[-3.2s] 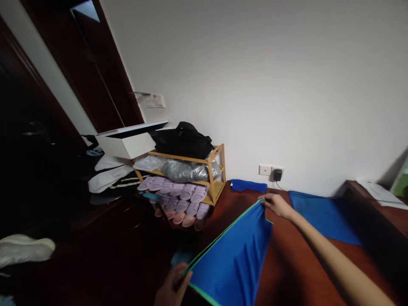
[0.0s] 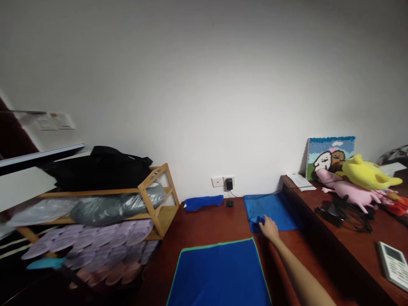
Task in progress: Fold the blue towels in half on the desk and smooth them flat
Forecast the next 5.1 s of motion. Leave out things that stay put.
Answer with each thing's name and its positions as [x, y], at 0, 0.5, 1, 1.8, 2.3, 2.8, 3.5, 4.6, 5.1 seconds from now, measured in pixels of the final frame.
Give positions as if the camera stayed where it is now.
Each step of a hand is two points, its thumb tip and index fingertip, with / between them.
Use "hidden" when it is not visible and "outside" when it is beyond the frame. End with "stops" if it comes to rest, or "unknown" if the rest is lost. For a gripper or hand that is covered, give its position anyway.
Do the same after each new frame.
blue towel with green trim: [219, 276] [219, 276] [218, 303] outside [182, 253] [216, 286] [225, 286] [225, 270] [224, 263]
right hand: [261, 224]/[260, 218] [261, 268]/[256, 264] outside outside [239, 205]/[239, 211] [241, 245]/[240, 240] [242, 285]/[245, 265] [242, 250]/[246, 237] [237, 242]/[240, 231]

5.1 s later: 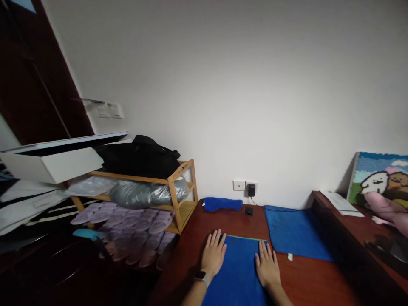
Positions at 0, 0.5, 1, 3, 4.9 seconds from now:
blue towel with green trim: [238, 274] [240, 283] [237, 277] [230, 285] [229, 274]
left hand: [227, 246]/[227, 234] [230, 268]/[227, 251] [223, 266]/[222, 250] outside/[231, 297] [210, 302]/[209, 278]
right hand: [256, 255]/[259, 243] [258, 264]/[262, 249] [256, 275]/[260, 259] outside [250, 278]/[256, 261]

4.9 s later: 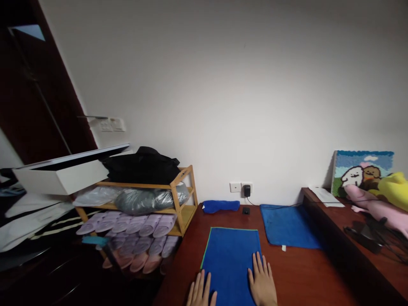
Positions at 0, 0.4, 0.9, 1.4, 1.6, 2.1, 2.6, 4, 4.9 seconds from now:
blue towel with green trim: [231, 267] [229, 266] [234, 276] [230, 266] [234, 265] [232, 265] [225, 265] [226, 271] [224, 283]
lighter blue towel with white tag: [289, 226] [289, 226] [289, 226] [289, 226] [289, 226] [289, 226] hidden [292, 236] [292, 236]
left hand: [214, 292]/[213, 272] [230, 266]/[226, 251] [215, 280]/[211, 263] [244, 253]/[243, 240] [225, 246]/[222, 235] [229, 276]/[229, 260] [220, 276]/[219, 259] [217, 248]/[215, 237] [208, 279]/[205, 260]
right hand: [249, 268]/[254, 254] [250, 267]/[255, 253] [255, 274]/[260, 260] [252, 252]/[256, 241] [252, 253]/[256, 241] [256, 247]/[257, 237] unknown

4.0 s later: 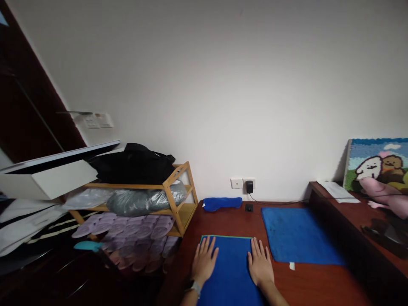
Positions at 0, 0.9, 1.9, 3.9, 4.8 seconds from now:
blue towel with green trim: [228, 274] [226, 289] [221, 293] [226, 286] [226, 281]
left hand: [218, 249]/[216, 237] [208, 285]/[205, 264] outside/[229, 288] outside/[198, 297] [207, 285]/[202, 267]
right hand: [249, 252]/[252, 239] [250, 253]/[253, 240] outside/[250, 284] outside/[251, 284] [244, 287]/[250, 267]

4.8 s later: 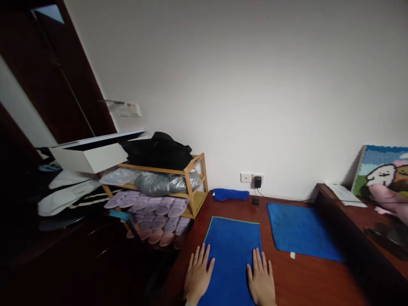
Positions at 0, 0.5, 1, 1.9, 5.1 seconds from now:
blue towel with green trim: [232, 260] [234, 258] [228, 254] [231, 260] outside
left hand: [216, 261]/[212, 246] [213, 261]/[209, 245] [237, 251]/[237, 237] [216, 261]/[215, 246] [135, 281]/[138, 267]
right hand: [248, 267]/[254, 252] [251, 238]/[256, 228] [252, 238]/[256, 228] [253, 238]/[256, 228] [304, 300]/[290, 285]

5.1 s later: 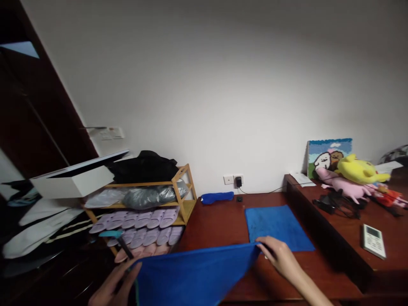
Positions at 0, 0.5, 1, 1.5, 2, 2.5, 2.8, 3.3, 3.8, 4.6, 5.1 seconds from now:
blue towel with green trim: [194, 276] [268, 219] [274, 223] [275, 228] [277, 222] [275, 210] stops
dark blue towel: [217, 197] [217, 197] [217, 197] [217, 197] [217, 197] [217, 197] [217, 197] [215, 196] [223, 237] [244, 299] outside
left hand: [143, 261]/[142, 256] [226, 195]/[225, 195] [247, 237]/[250, 235] [234, 251]/[237, 249] [198, 248]/[198, 241] [197, 249]/[197, 241] [197, 250]/[197, 242] [196, 253]/[197, 243] [194, 251]/[197, 245] [246, 286]/[244, 269] [223, 249]/[223, 244]
right hand: [260, 247]/[254, 243] [302, 192]/[299, 193] [311, 229]/[306, 227] [288, 240]/[288, 235] [267, 229]/[269, 220] [267, 215]/[269, 208] [255, 211]/[255, 209] [226, 204]/[227, 201] [223, 265]/[223, 266] [244, 272]/[240, 276] [288, 252]/[286, 255]

